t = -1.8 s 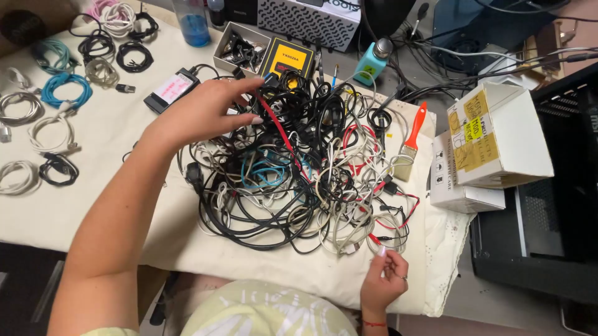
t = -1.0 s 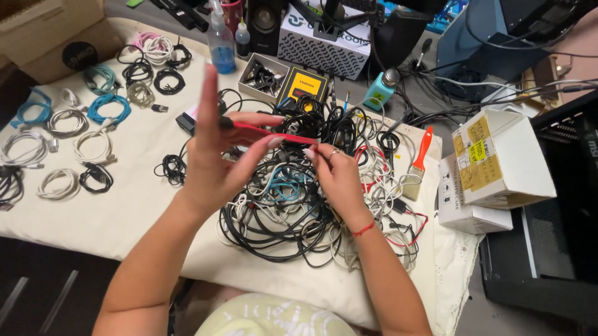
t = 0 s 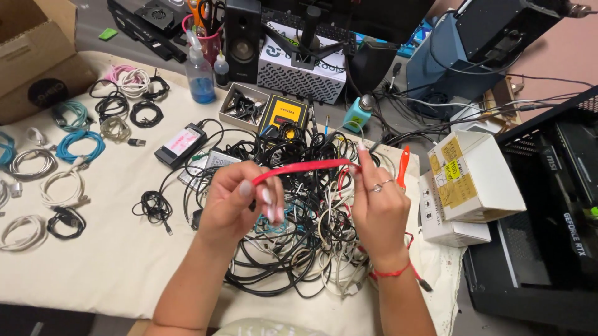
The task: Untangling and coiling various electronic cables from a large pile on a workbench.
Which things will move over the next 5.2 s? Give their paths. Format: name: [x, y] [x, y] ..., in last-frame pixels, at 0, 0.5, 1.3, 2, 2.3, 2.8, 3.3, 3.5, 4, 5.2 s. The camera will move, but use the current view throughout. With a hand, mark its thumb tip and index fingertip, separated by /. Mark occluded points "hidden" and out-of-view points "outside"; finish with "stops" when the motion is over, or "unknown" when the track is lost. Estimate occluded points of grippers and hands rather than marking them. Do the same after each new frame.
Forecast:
flat red SATA cable: [313, 165] [315, 168] [327, 212] [318, 200] [318, 193] [322, 189] [301, 154] [298, 160] [308, 167] [322, 193]
left hand: [250, 186]/[267, 203] [315, 182]/[318, 181] [316, 214]/[303, 216] [310, 196]/[313, 220] [307, 186]/[317, 208] [314, 184]/[314, 213] [278, 152]/[289, 169] [272, 149]/[283, 164] [311, 167]/[321, 170] [327, 206]/[312, 203]
right hand: [359, 171]/[359, 150] [305, 218]/[308, 205] [338, 229]/[347, 218] [335, 189]/[323, 197] [334, 184]/[329, 190] [338, 182]/[331, 183] [325, 186]/[314, 174] [308, 198]/[301, 175] [299, 199]/[302, 201] [327, 188]/[326, 202]

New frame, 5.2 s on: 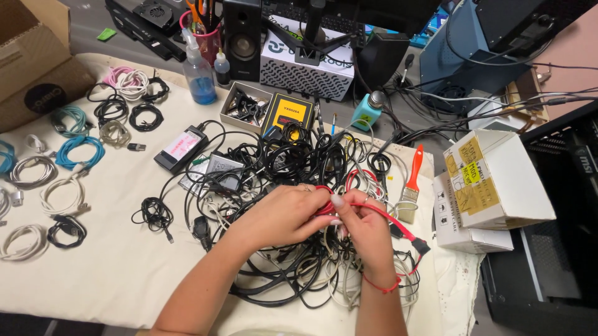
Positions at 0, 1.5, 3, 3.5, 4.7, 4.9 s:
flat red SATA cable: [329, 203] [327, 202] [329, 180] [320, 173] [341, 186] [342, 186]
left hand: [335, 219]/[318, 214] [318, 215]/[332, 226] [321, 193]/[323, 183] [316, 185]/[314, 176] [326, 191]/[331, 185] [327, 191]/[333, 183]
right hand: [335, 197]/[334, 211] [338, 191]/[334, 187] [360, 183]/[345, 180] [326, 201]/[337, 172] [364, 201]/[351, 173] [353, 195]/[352, 181]

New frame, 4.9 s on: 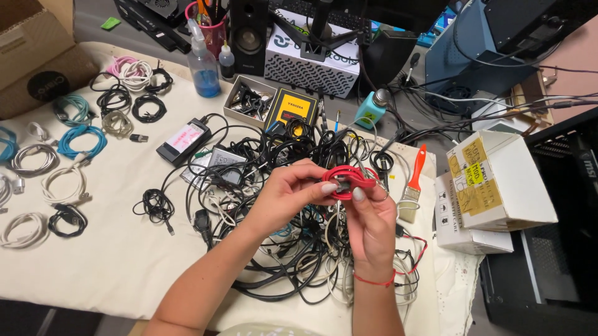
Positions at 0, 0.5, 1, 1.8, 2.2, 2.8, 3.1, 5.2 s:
flat red SATA cable: [347, 182] [339, 188] [335, 194] [326, 188] [333, 190] [289, 187] [188, 195] [2, 145]
left hand: [331, 186]/[337, 179] [326, 193]/[328, 183] [332, 198]/[335, 192] [325, 185]/[327, 177] [331, 197]/[334, 179] [274, 195]/[281, 179] [173, 207]/[173, 194] outside
right hand: [357, 192]/[356, 177] [344, 202]/[337, 193] [336, 202]/[332, 194] [341, 212]/[352, 174] [345, 201]/[333, 179] [299, 207]/[300, 188] [303, 204]/[302, 189] unknown

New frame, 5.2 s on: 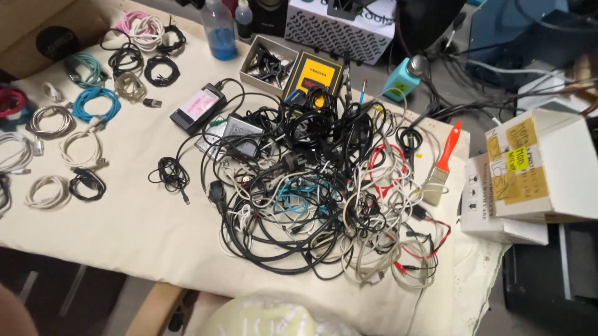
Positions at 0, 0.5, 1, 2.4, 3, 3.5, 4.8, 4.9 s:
long beige cable: hidden hidden hidden [387, 169] [392, 139] [373, 155] [344, 147] [351, 146]

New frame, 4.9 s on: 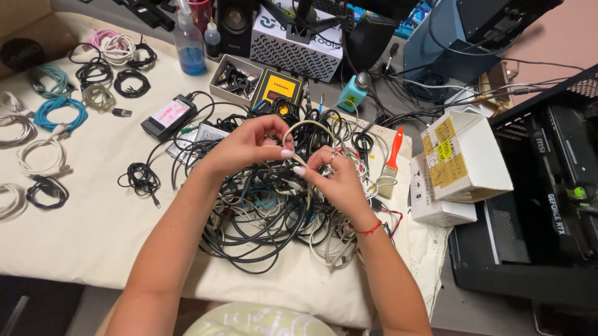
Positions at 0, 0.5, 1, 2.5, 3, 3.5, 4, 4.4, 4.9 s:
long beige cable: [308, 142] [339, 136] [344, 144] [375, 182] [320, 136] [316, 132] [310, 126] [282, 158] [286, 161]
left hand: [293, 154]/[293, 140] [305, 138]/[307, 130] [277, 135]/[280, 136] [233, 150]/[224, 165] [274, 141]/[311, 128] [258, 118]/[279, 129] [260, 120]/[283, 116] [279, 124]/[280, 122] [286, 125]/[289, 127]
right hand: [298, 172]/[311, 174] [349, 141]/[356, 151] [431, 139]/[422, 144] [506, 198]/[498, 218] [320, 170]/[331, 132] [339, 138]/[337, 145] [330, 142]/[326, 162] [285, 176]/[289, 178] [292, 179]/[298, 177]

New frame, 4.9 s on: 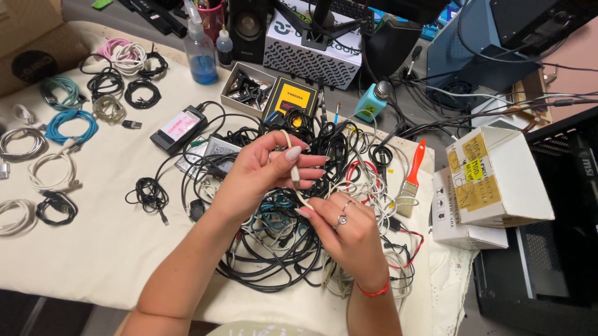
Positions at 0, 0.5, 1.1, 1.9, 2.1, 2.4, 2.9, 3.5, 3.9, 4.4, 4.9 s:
long beige cable: [298, 189] [300, 188] [327, 201] [320, 182] [299, 165] [302, 164] [323, 220] [297, 164] [314, 231] [194, 123] [317, 172]
left hand: [298, 152]/[301, 152] [305, 169]/[323, 167] [314, 209]/[317, 222] [309, 195]/[320, 207] [297, 167]/[314, 176] [306, 174]/[327, 142] [309, 228]/[333, 243] [303, 178]/[321, 147] [294, 228]/[315, 244] [142, 116]/[172, 105] [294, 166]/[327, 179]
right hand: [304, 209]/[310, 207] [301, 211]/[305, 208] [335, 204]/[346, 204] [326, 176]/[324, 188] [295, 195]/[300, 198] [315, 210]/[315, 199] [337, 206]/[346, 199] [314, 225]/[316, 219] [368, 199]/[391, 201] [409, 185]/[411, 179] [336, 197]/[341, 150]

